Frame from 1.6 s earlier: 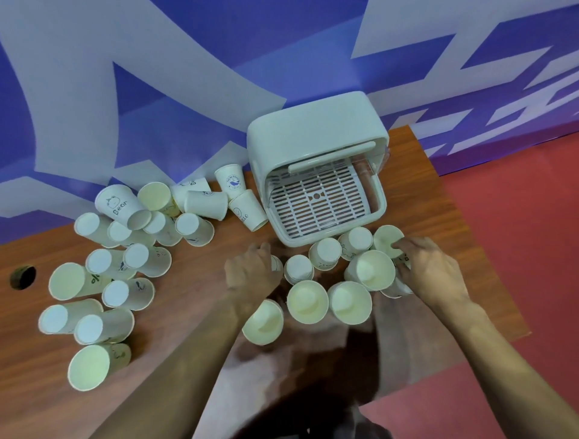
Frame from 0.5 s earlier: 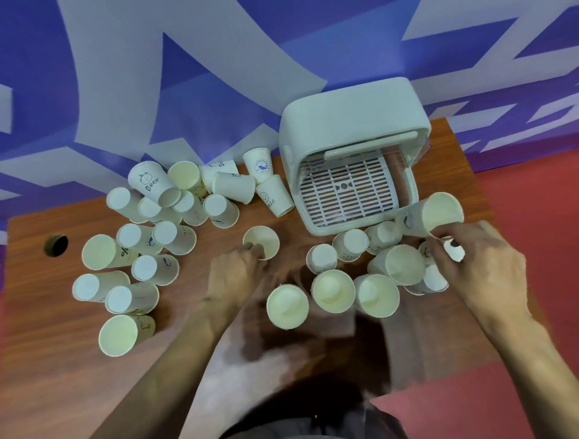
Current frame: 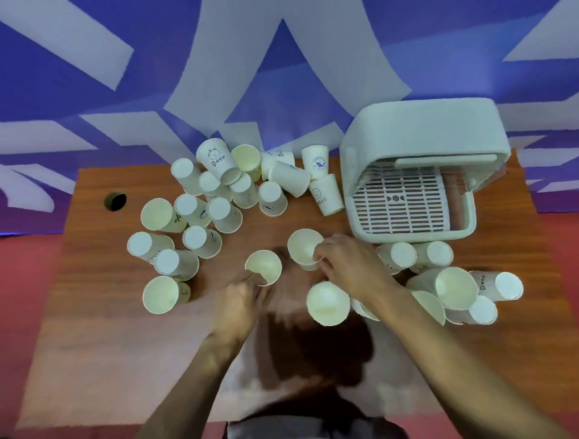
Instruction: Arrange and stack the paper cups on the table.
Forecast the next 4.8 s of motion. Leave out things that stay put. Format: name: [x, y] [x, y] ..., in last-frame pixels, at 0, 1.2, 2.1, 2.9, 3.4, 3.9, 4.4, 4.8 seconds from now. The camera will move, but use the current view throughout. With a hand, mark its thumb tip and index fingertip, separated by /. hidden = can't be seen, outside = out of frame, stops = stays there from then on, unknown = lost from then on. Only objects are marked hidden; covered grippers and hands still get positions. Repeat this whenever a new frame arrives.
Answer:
white paper cup: [306, 248] [298, 262] [298, 262] [298, 262] [298, 262] [298, 262] hidden hidden
white paper cup: hidden [372, 264] [352, 243] [318, 232] [256, 236] [266, 264] [269, 270] [272, 270]
white paper cup: [397, 256] [390, 255] [400, 239] [347, 219] [314, 237] [298, 255] [299, 257] [293, 257]
left hand: [266, 292]/[263, 289] [376, 252]/[364, 241] [369, 236]/[339, 229] [314, 214]/[308, 221] [263, 251]/[257, 255] [270, 289]/[266, 286] [271, 291]/[262, 296] [252, 285]/[248, 279]
right hand: [323, 263]/[318, 261] [392, 264]/[404, 249] [398, 246]/[426, 233] [354, 207]/[357, 195] [313, 258]/[312, 253] [299, 277]/[299, 271] [293, 270]/[293, 268] [279, 253]/[282, 256]

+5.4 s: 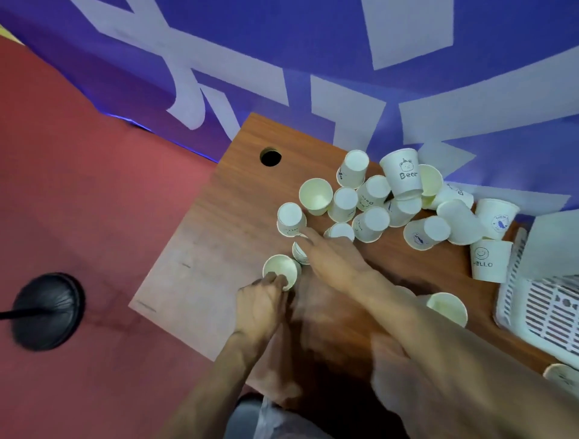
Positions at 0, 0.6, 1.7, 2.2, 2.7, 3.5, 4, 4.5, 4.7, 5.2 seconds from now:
white paper cup: [281, 272] [284, 285] [403, 302] [394, 302] stops
white paper cup: [302, 251] [328, 314] [471, 316] [447, 311] stops
white paper cup: [339, 234] [339, 234] [339, 234] [339, 234] [339, 234] [344, 240] [343, 246] [351, 278] [354, 268] [355, 257]
white paper cup with blue logo: [426, 233] [426, 233] [426, 233] [426, 233] [426, 233] [426, 233] [418, 245] [419, 272] [412, 258] [412, 251]
left hand: [281, 304]/[278, 299] [274, 319]/[277, 317] [371, 342]/[378, 345] [398, 325]/[384, 314] [398, 318]/[388, 312] [352, 254]/[351, 225] [352, 269]/[350, 245] [358, 260]/[351, 253] [357, 254]/[353, 246] [362, 251]/[352, 252]
right hand: [327, 260]/[306, 243] [325, 302]/[324, 287] [472, 350]/[467, 342] [443, 326]/[434, 322] [440, 321]/[430, 320] [448, 253]/[451, 229] [430, 254]/[440, 224] [432, 259]/[438, 261] [429, 261]/[439, 264] [416, 267]/[441, 252]

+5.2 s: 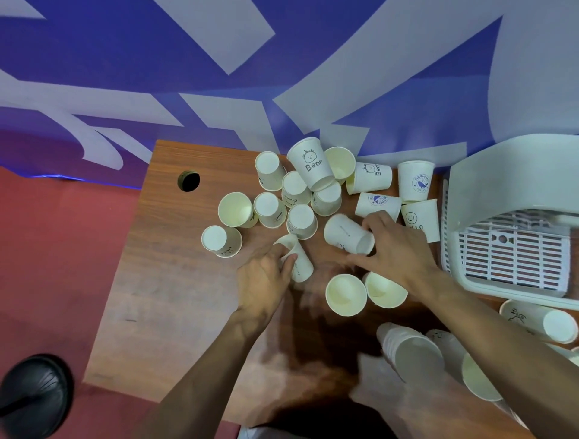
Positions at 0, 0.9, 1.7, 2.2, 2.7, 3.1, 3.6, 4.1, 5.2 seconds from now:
white paper cup: [296, 258] [328, 244] [342, 282] [341, 284] [347, 286] [343, 290] stops
white paper cup with blue logo: [348, 234] [375, 230] [388, 277] [380, 279] [383, 282] stops
white paper cup: [302, 221] [302, 221] [302, 221] [302, 221] [302, 221] [306, 223] [308, 234] [317, 262] [358, 261]
white paper cup with blue logo: [378, 206] [378, 206] [378, 206] [378, 206] [378, 206] [378, 206] [373, 221] [374, 235] [421, 267]
left hand: [292, 255]/[284, 258] [338, 266]/[330, 267] [347, 329]/[344, 326] [348, 318]/[339, 317] [352, 300]/[349, 288] [313, 250]/[314, 208] [307, 250]/[303, 232] [323, 264]/[309, 232] [361, 288]/[359, 291]
right hand: [346, 255]/[368, 231] [378, 254]/[376, 247] [392, 312]/[390, 307] [388, 297]/[380, 300] [395, 283]/[389, 286] [393, 231]/[405, 217] [387, 227]/[383, 229] [386, 244]/[389, 242] [425, 287]/[425, 281]

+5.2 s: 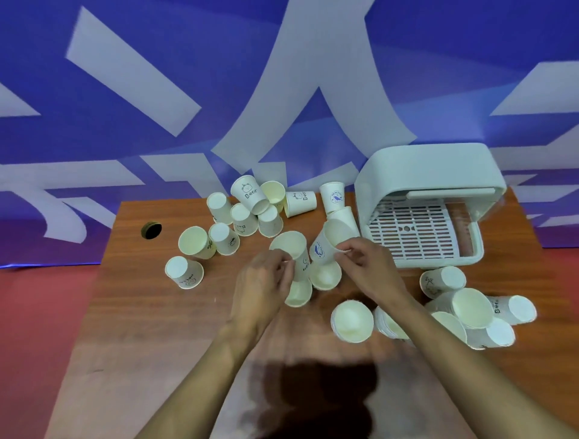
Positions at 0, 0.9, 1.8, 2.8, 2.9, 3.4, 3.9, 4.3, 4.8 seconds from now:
white paper cup: [291, 252] [303, 285] [297, 275] stops
white paper cup with blue logo: [331, 242] [332, 270] [324, 264] stops
white paper cup: [442, 281] [442, 281] hidden [448, 284] [443, 287] [437, 284] [423, 293] [428, 290] [399, 253]
white paper cup with Deer print: [512, 309] [512, 309] [512, 309] [501, 308] [501, 309] [523, 323] [514, 354] [551, 321] [467, 259]
left hand: [290, 263]/[289, 266] [307, 305]/[297, 313] [418, 273]/[417, 270] [430, 274]/[473, 276] [429, 280]/[460, 277] [423, 301]/[454, 274] [425, 293]/[442, 279] [432, 286]/[430, 279] [404, 267]/[396, 260]
right hand: [337, 255]/[336, 251] [335, 282]/[349, 298] [447, 280]/[441, 272] [509, 324]/[510, 291] [506, 322]/[508, 294] [541, 338]/[555, 330] [531, 344]/[538, 344] [564, 329]/[559, 327] [472, 277]/[473, 280]

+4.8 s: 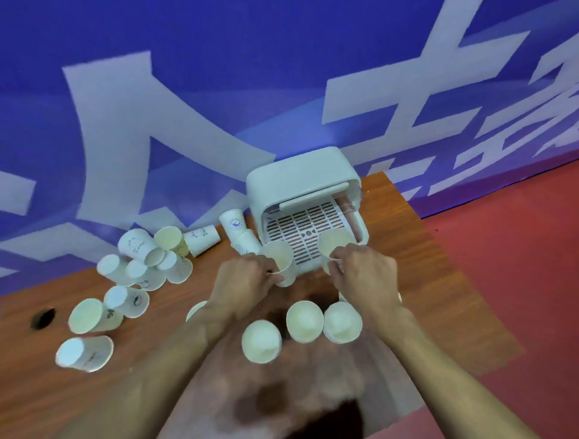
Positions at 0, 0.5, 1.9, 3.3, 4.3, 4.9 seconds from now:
white paper cup: [279, 262] [174, 309] [209, 323] stops
white paper cup with Deer print: [335, 248] [229, 278] [235, 298] stops
white paper cup with HELLO print: [246, 243] [246, 243] [246, 243] [247, 254] [196, 269] [197, 307]
white paper cup with percent sign: [385, 300] [385, 300] hidden [372, 277] [253, 244] [221, 283]
left hand: [282, 274]/[276, 269] [187, 331]/[172, 338] [220, 270]/[218, 280] [251, 259]/[244, 262] [191, 283]/[190, 285] [187, 327]/[190, 331]
right hand: [338, 264]/[339, 266] [228, 300]/[233, 295] [317, 251]/[311, 246] [375, 291]/[379, 275] [256, 256]/[258, 253] [230, 300]/[230, 298]

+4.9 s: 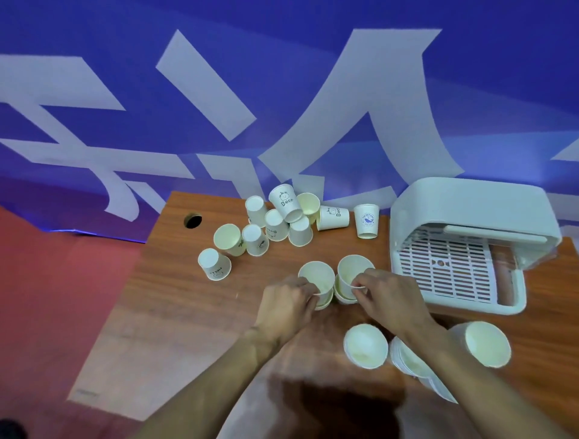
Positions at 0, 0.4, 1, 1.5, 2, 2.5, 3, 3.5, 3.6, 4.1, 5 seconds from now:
white paper cup with HELLO print: [317, 280] [315, 292] [321, 292] [322, 296] [322, 296] [322, 296] [322, 296] [322, 296] [322, 296] hidden hidden
white paper cup with percent sign: [355, 273] [347, 279] [339, 270] [338, 265] [338, 265] [338, 265] [338, 265] [338, 265] [338, 265] hidden hidden
white paper cup with HELLO print: [214, 263] [214, 263] [214, 263] [218, 262] [210, 271] [225, 277] [278, 267] [311, 272] [311, 276] [315, 288] [320, 290]
white paper cup with percent sign: [230, 239] [230, 239] [230, 239] [230, 239] [226, 244] [242, 261] [317, 252] [364, 253] [360, 256] [346, 268] [345, 268]
left hand: [314, 296]/[312, 299] [319, 306]/[311, 308] [310, 294]/[307, 293] [221, 268]/[198, 239] [219, 283]/[197, 266] [218, 269]/[214, 271] [277, 279]/[268, 283] [313, 289]/[304, 292] [313, 293]/[302, 296] [317, 305]/[305, 308] [322, 304]/[317, 301]
right hand: [357, 293]/[359, 292] [345, 295]/[348, 298] [340, 281]/[335, 269] [256, 240]/[248, 234] [234, 246]/[230, 249] [249, 273]/[245, 271] [309, 268]/[308, 261] [357, 272]/[355, 265] [356, 275]/[353, 270] [342, 283]/[341, 279] [342, 277]/[341, 277]

